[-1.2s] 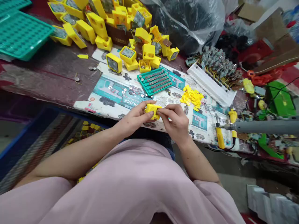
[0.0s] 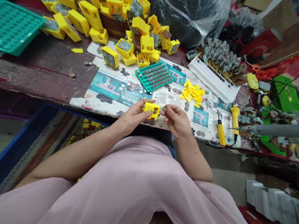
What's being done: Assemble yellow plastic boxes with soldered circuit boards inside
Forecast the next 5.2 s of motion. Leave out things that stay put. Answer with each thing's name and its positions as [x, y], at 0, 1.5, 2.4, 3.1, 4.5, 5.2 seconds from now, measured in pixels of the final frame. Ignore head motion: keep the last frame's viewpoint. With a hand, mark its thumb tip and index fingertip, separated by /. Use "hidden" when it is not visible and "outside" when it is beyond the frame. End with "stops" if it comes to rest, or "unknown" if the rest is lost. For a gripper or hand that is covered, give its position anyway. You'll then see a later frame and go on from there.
yellow plastic box: [152, 111] [147, 111] [140, 106] [148, 110] [156, 111] [152, 111]
button cell battery: [162, 110] hidden [150, 103] hidden hidden hidden
left hand: [156, 111]/[154, 102] [154, 113]/[151, 103] [148, 111]/[145, 99] [155, 113]/[152, 104] [163, 116]/[160, 106] [161, 114]/[155, 105]
right hand: [167, 109]/[166, 108] [156, 112]/[152, 110] [153, 106]/[149, 105] [158, 111]/[155, 109] [163, 115]/[158, 112] [199, 106]/[195, 107]

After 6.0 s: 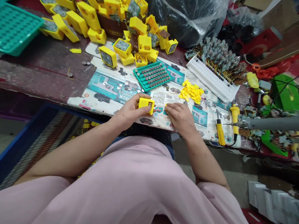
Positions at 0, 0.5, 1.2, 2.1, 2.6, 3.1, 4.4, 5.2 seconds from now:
yellow plastic box: [146, 106] [149, 107] [151, 108] [152, 110] [148, 114] [156, 114] stops
grey electric screwdriver: [273, 124] [273, 124] [273, 124] [273, 124] [273, 124] [273, 124] [251, 100] [249, 96]
small yellow battery cover: [166, 108] [167, 104] [157, 105] hidden hidden hidden hidden hidden
left hand: [154, 109]/[149, 99] [151, 109]/[152, 100] [158, 111]/[154, 102] [154, 107]/[155, 104] [152, 112]/[153, 108] [163, 112]/[160, 110] [149, 91]/[149, 92] [164, 104]/[169, 103]
right hand: [167, 112]/[164, 109] [169, 107]/[165, 106] [160, 118]/[154, 112] [156, 115]/[157, 110] [151, 117]/[151, 104] outside [232, 107]/[219, 76] [226, 94]/[233, 68]

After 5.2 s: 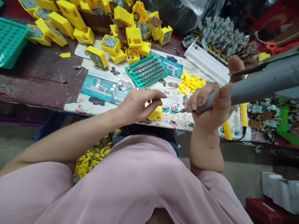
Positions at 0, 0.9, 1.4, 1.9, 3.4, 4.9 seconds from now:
yellow plastic box: [156, 113] [156, 113] [157, 113] [154, 101] [137, 119] [136, 123]
left hand: [159, 102]/[164, 100] [160, 123]/[161, 95] [160, 119]/[162, 95] [152, 109]/[157, 93] [122, 125]/[134, 120] [127, 130]/[124, 127]
right hand: [224, 86]/[234, 51] [178, 95]/[167, 87] unknown

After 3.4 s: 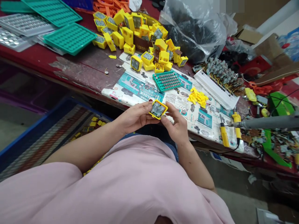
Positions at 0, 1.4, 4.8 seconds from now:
left hand: [156, 105]/[160, 107] [152, 115]/[163, 103] [120, 128]/[121, 126]
right hand: [161, 117]/[163, 103] [155, 118]/[159, 103] [158, 112]/[157, 107]

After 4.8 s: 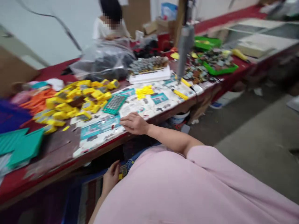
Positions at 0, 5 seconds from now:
left hand: [119, 165]/[121, 162] [133, 123]/[136, 113]
right hand: [125, 127]/[123, 126] [180, 126]/[181, 128]

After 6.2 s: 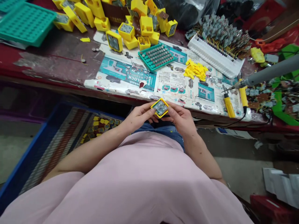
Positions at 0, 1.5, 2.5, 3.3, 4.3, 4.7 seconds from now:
yellow plastic box: [160, 108] [160, 92] [151, 74] [138, 80] [138, 75] [145, 78]
left hand: [158, 110]/[161, 104] [163, 88]/[166, 87] [154, 69]/[153, 69] [140, 76]/[142, 74] [144, 77]/[140, 69] [153, 80]/[149, 71]
right hand: [166, 109]/[160, 103] [166, 102]/[167, 86] [167, 73]/[163, 71] [151, 75]/[148, 77] [155, 79]/[156, 77] [155, 77]/[152, 77]

